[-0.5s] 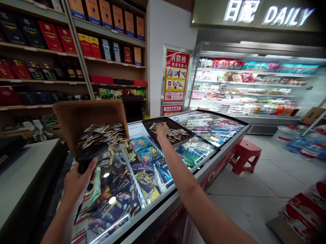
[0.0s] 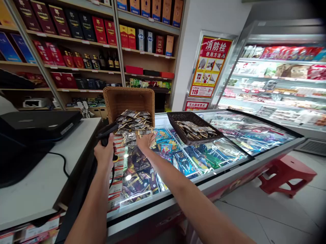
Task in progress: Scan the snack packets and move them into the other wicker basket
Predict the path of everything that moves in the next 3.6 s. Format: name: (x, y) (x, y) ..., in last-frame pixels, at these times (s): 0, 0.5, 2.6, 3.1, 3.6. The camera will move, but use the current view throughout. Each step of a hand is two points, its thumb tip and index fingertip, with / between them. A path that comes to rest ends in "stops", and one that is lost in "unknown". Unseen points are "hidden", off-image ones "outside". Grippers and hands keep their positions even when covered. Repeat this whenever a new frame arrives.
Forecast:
gold-edged snack packet: (142, 134) (142, 135) (214, 119) (210, 125) hidden
left hand: (113, 134)/(111, 141) (121, 134)/(117, 142) unknown
right hand: (136, 136)/(139, 139) (144, 131)/(146, 135) (212, 120)/(217, 119) (207, 125)/(207, 123) (144, 133)/(153, 130)

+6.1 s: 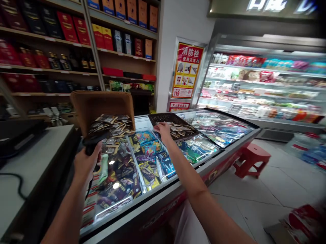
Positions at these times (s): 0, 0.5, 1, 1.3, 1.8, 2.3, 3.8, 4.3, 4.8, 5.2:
black barcode scanner: hidden (86, 144) (92, 142) (106, 142) (116, 144) (123, 144) hidden hidden (85, 146) (73, 153)
gold-edged snack packet: hidden (115, 143) (121, 148) (138, 141) (143, 137) (144, 136) (173, 125) (180, 129) (176, 132) (176, 132)
right hand: (156, 125)/(158, 124) (116, 141)/(117, 142) (120, 143)/(126, 143) (139, 137)/(142, 135) (143, 136)/(146, 134) (147, 132)/(148, 132) (171, 127)/(174, 122) (180, 131)/(183, 128) (109, 153)/(116, 149) (104, 151)/(114, 147)

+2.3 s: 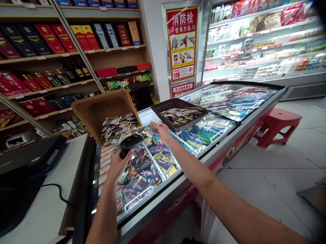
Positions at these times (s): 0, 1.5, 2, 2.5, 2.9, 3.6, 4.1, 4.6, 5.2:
black barcode scanner: (130, 142) hidden hidden (98, 151) (91, 159) (130, 144) (131, 143) (132, 142) (125, 142)
gold-edged snack packet: (150, 129) (177, 112) (185, 114) (181, 118) stops
gold-edged snack packet: hidden hidden hidden (123, 146) (119, 149) (147, 129) (148, 128) (148, 128) (147, 126)
right hand: (152, 125)/(153, 124) (175, 114)/(177, 108) (185, 116)/(188, 111) (122, 151)/(127, 147) (117, 151)/(125, 146) (150, 121)/(152, 125) (151, 120)/(151, 122) stops

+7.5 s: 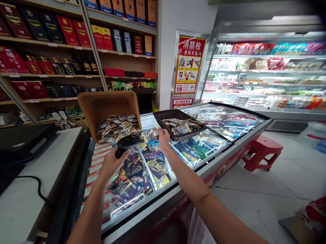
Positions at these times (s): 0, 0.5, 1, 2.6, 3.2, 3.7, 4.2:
black barcode scanner: (127, 142) (135, 144) (136, 144) hidden (121, 140) (103, 140) (107, 139)
gold-edged snack packet: (150, 135) (154, 133) (153, 134) (208, 119) (191, 120) hidden hidden
gold-edged snack packet: hidden hidden hidden hidden hidden (122, 121) (128, 125)
left hand: (131, 150)/(124, 156) (138, 152)/(130, 158) (138, 152)/(131, 158) unknown
right hand: (159, 128)/(159, 130) (161, 127)/(161, 130) (161, 126)/(162, 131) (210, 122)/(212, 121) (189, 120)/(191, 117) (120, 127)/(120, 123) (133, 122)/(133, 123)

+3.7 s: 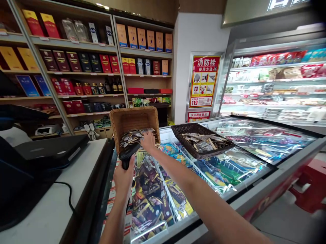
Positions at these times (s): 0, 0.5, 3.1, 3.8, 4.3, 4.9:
black barcode scanner: (129, 152) (134, 151) (151, 155) (151, 156) (152, 156) (141, 154)
gold-edged snack packet: (144, 134) (151, 139) hidden hidden hidden hidden
left hand: (134, 157)/(131, 166) (139, 155)/(135, 166) (155, 163)/(146, 173) (154, 163)/(147, 172) (155, 164)/(147, 172) (145, 159)/(140, 169)
right hand: (142, 140)/(142, 136) (155, 136)/(155, 137) (185, 135)/(185, 131) (181, 146)/(178, 141) (210, 159)/(200, 157) (205, 151)/(197, 143)

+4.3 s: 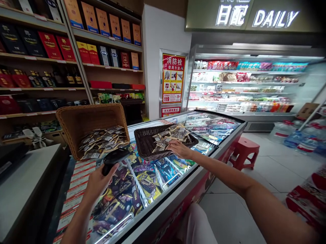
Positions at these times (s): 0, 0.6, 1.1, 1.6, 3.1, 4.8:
black barcode scanner: (115, 158) (102, 158) (92, 159) (94, 158) (116, 158) hidden
gold-edged snack packet: hidden hidden hidden (113, 140) (141, 144) (168, 128)
left hand: (118, 165)/(110, 175) (106, 162)/(102, 173) (98, 162)/(96, 173) (100, 161)/(95, 173) (118, 165)/(111, 174) unknown
right hand: (173, 150)/(165, 150) (170, 144)/(163, 139) (113, 136)/(115, 139) (109, 138)/(114, 139) (148, 135)/(148, 139) (161, 131)/(162, 129)

